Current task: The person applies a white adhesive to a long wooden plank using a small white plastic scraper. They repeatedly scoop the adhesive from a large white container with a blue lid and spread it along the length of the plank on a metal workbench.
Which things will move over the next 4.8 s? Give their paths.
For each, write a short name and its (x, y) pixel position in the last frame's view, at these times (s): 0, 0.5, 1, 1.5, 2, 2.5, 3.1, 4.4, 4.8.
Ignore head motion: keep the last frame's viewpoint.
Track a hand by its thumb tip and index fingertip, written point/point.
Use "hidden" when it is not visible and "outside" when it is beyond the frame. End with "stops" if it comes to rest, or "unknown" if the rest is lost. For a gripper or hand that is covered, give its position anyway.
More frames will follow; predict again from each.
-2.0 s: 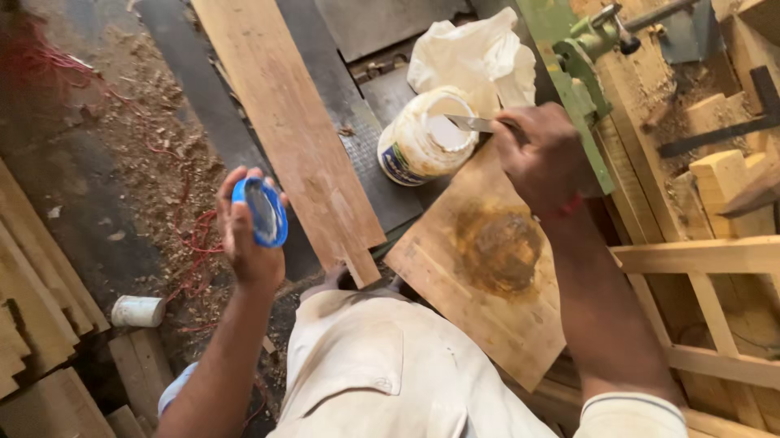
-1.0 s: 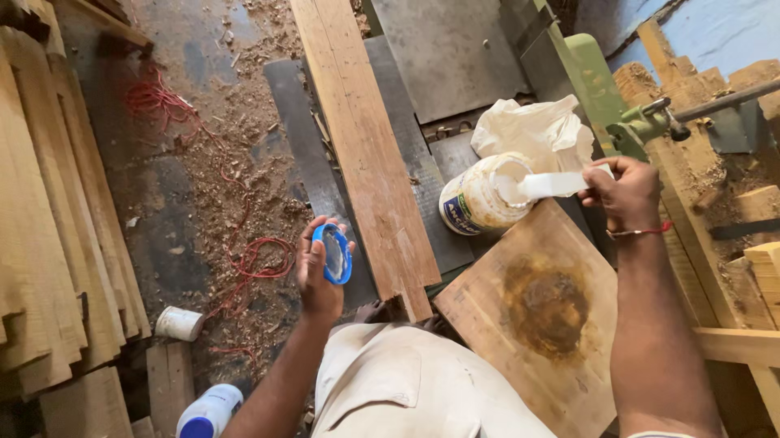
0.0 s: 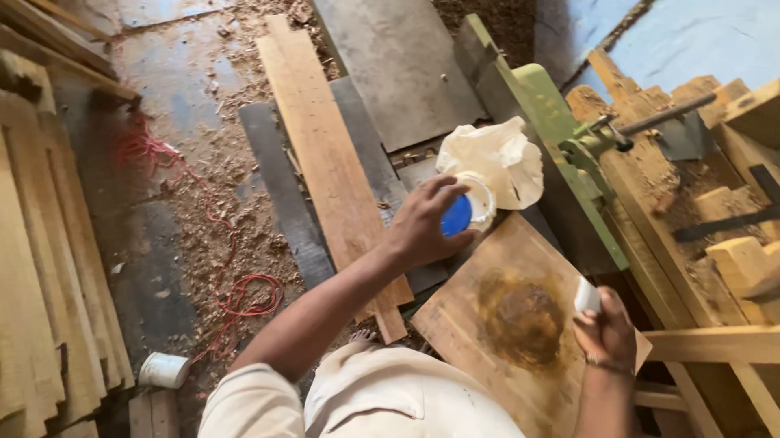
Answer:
blue round jar lid: (455, 215) (477, 200) (479, 198) (482, 200) (478, 200) (475, 185) (491, 189) (502, 193) (502, 193)
small flat scraper: (587, 299) (603, 363) (591, 359) (576, 362) (574, 354) (581, 345) (597, 357) (580, 343) (583, 369)
left hand: (472, 235)/(465, 186) (483, 225)/(488, 181) (481, 220)/(487, 185) (480, 223)/(483, 192) (491, 211)/(495, 176) (485, 221)/(502, 208) (492, 228)/(507, 210) (461, 279)/(474, 279) (464, 303)/(497, 282)
right hand: (608, 297)/(603, 293) (629, 369)/(622, 364) (616, 365)/(612, 366) (600, 366)/(594, 363) (596, 363)/(594, 362) (604, 358)/(599, 363) (620, 370)/(608, 369) (587, 365)/(597, 352) (587, 384)/(594, 375)

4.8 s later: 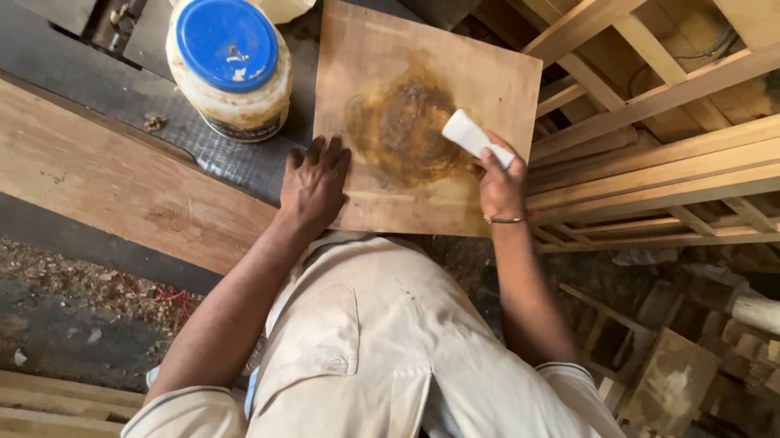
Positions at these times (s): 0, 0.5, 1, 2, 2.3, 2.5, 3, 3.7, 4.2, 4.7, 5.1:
small flat scraper: (475, 139) (412, 144) (465, 142) (425, 127) (413, 148) (401, 153) (397, 167) (413, 188) (405, 201) (411, 195) (403, 174)
left hand: (342, 197)/(346, 150) (351, 208)/(350, 156) (353, 209)/(351, 161) (360, 215)/(347, 176) (374, 224)/(344, 187) (383, 235)/(347, 201) (388, 243)/(351, 211) stops
right hand: (487, 149)/(487, 132) (403, 199)/(404, 171) (472, 145)/(466, 139) (439, 136)/(431, 126) (416, 153)/(400, 146) (407, 149)/(393, 148) (406, 168)/(390, 168) (420, 186)/(415, 192) (428, 205)/(407, 195) (426, 206)/(409, 191) (419, 175)/(401, 171)

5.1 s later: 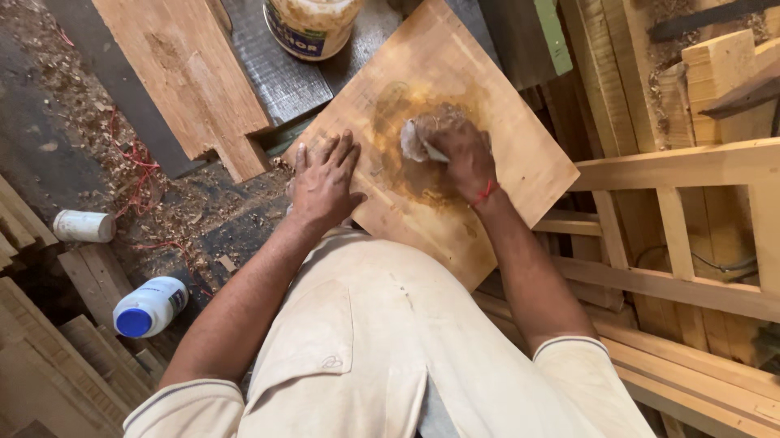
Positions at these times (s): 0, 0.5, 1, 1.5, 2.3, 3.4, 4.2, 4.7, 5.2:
small flat scraper: (427, 144) (446, 123) (434, 138) (426, 122) (437, 144) (422, 122) (446, 139) (447, 111) (455, 139)
left hand: (363, 200)/(356, 144) (362, 199)/(356, 143) (360, 198)/(354, 140) (362, 198)/(354, 140) (365, 193)/(358, 135) (367, 185)/(359, 130) (367, 188)/(360, 131) (365, 186)/(359, 130) (368, 183)/(375, 139)
right hand: (440, 156)/(426, 140) (458, 133)/(446, 120) (433, 152)/(432, 127) (423, 134)/(422, 122) (446, 154)/(445, 142) (431, 112)/(419, 102) (447, 141)/(444, 130) (436, 126)/(436, 112) (460, 145)/(454, 136)

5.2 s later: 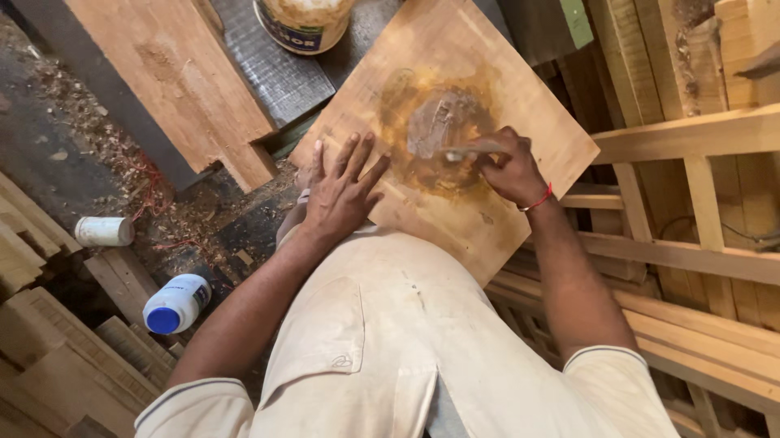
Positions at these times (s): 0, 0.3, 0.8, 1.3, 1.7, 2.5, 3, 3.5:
small flat scraper: (469, 151) (427, 161) (439, 152) (450, 118) (462, 170) (475, 76) (477, 85) (437, 136)
left hand: (381, 198)/(386, 155) (372, 172)/(365, 138) (374, 185)/(364, 135) (368, 178)/(361, 125) (368, 179)/(364, 124) (369, 176)/(364, 120) stops
right hand: (474, 157)/(468, 148) (426, 168)/(428, 160) (452, 169)/(446, 134) (457, 126)/(450, 114) (478, 173)/(470, 162) (473, 85)/(471, 75) (490, 93)/(483, 84) (449, 158)/(444, 120)

